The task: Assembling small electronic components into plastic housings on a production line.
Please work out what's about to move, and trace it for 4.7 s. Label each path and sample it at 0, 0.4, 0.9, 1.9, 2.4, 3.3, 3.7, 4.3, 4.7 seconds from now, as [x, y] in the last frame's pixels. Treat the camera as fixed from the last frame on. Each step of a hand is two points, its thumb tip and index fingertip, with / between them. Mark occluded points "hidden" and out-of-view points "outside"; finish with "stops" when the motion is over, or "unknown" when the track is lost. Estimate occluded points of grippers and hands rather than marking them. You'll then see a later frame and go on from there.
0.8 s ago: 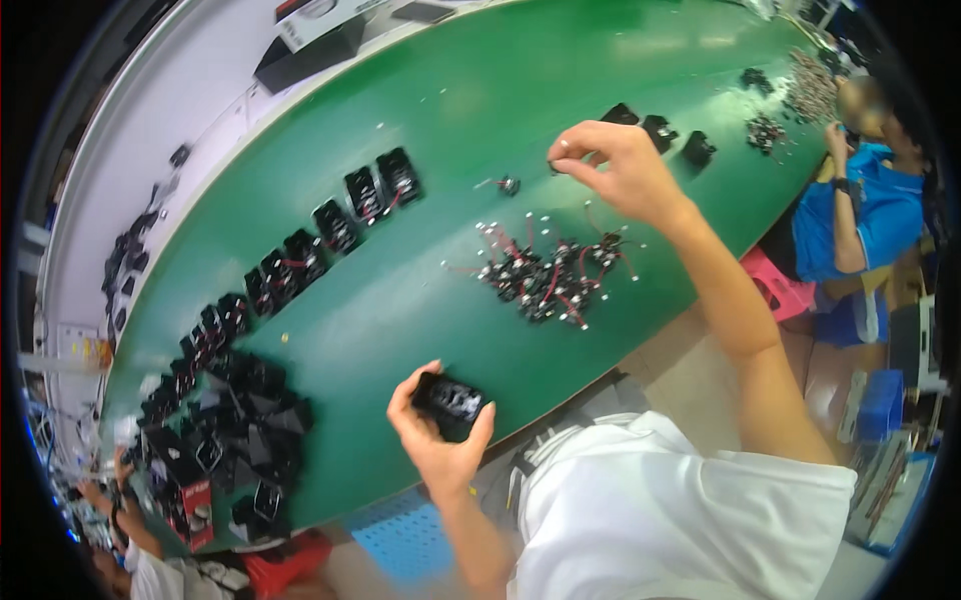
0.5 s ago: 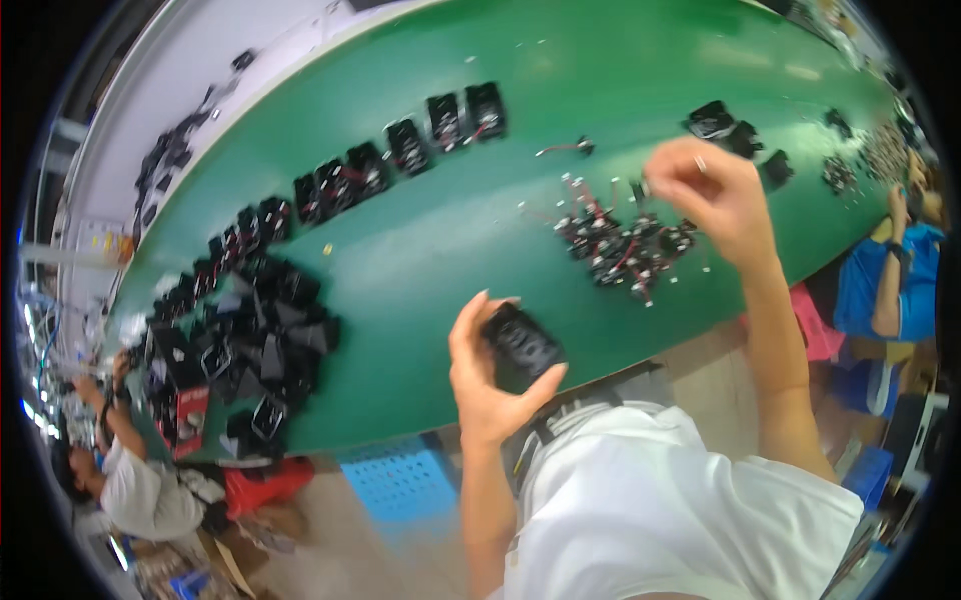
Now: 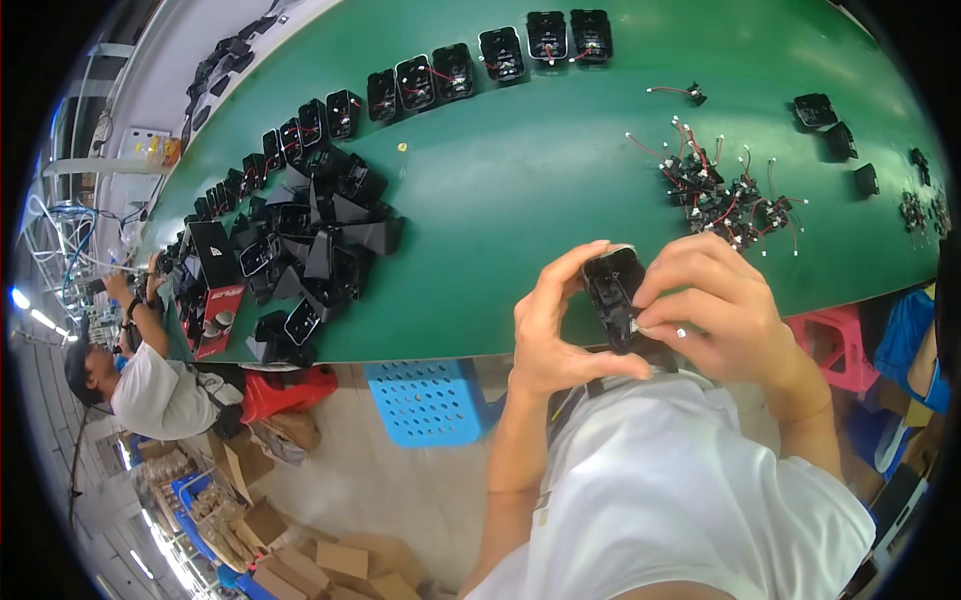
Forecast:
black plastic housing: [619, 297] [625, 310] [599, 327] [614, 321] [652, 286] [590, 34] stops
black plastic housing: hidden hidden hidden hidden hidden hidden [409, 252] [468, 281] [517, 288]
small wired component: [632, 322] [627, 326] hidden hidden hidden [588, 44] stops
small wired component: [695, 93] [695, 93] [695, 93] [695, 93] [695, 93] [695, 93] [687, 93] [615, 269] [582, 311]
left hand: [655, 373]/[602, 241] [641, 394]/[607, 247] [630, 372]/[575, 248] [632, 372]/[601, 256] [657, 306]/[640, 251] [441, 247]/[405, 223] [424, 257]/[393, 237] [496, 284]/[473, 264] [559, 314]/[516, 252]
right hand: [652, 330]/[655, 318] [656, 333]/[651, 317] [633, 346]/[631, 329] [620, 363]/[612, 330] [688, 285]/[654, 263] [653, 50]/[645, 27] [677, 100]/[672, 95] [621, 275]/[619, 264] [593, 321]/[592, 312]

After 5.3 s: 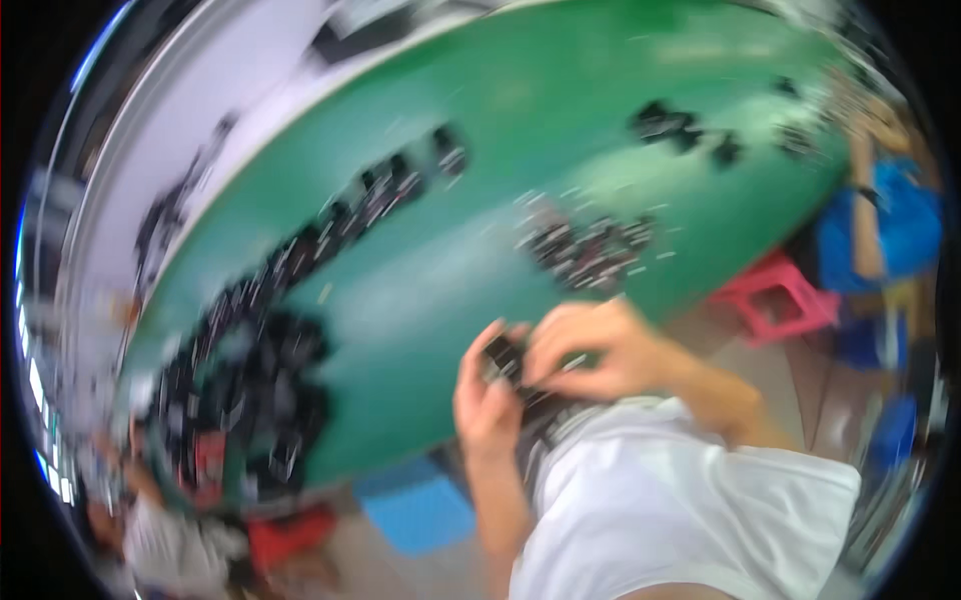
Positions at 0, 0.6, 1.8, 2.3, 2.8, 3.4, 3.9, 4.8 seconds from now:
black plastic housing: [508, 364] [509, 381] [473, 393] [455, 218] [466, 132] [449, 141] stops
black plastic housing: hidden hidden hidden hidden [312, 417] [339, 427] [346, 432] [332, 416]
small wired component: [501, 397] [517, 400] hidden hidden hidden [453, 147] stops
small wired component: hidden hidden hidden hidden hidden [621, 238] [640, 221] [648, 189]
left hand: [495, 388]/[486, 329] [492, 395]/[496, 334] [459, 411]/[440, 351] [444, 390]/[410, 366] [329, 420]/[300, 420] [358, 415]/[338, 427] [359, 414]/[327, 417] [350, 406]/[306, 403]
right hand: [542, 385]/[539, 375] [542, 393]/[535, 391] [504, 437]/[492, 410] [496, 243]/[462, 213] [500, 132]/[476, 110] [647, 253]/[632, 223] [630, 240]/[656, 222] [641, 227]/[644, 217]

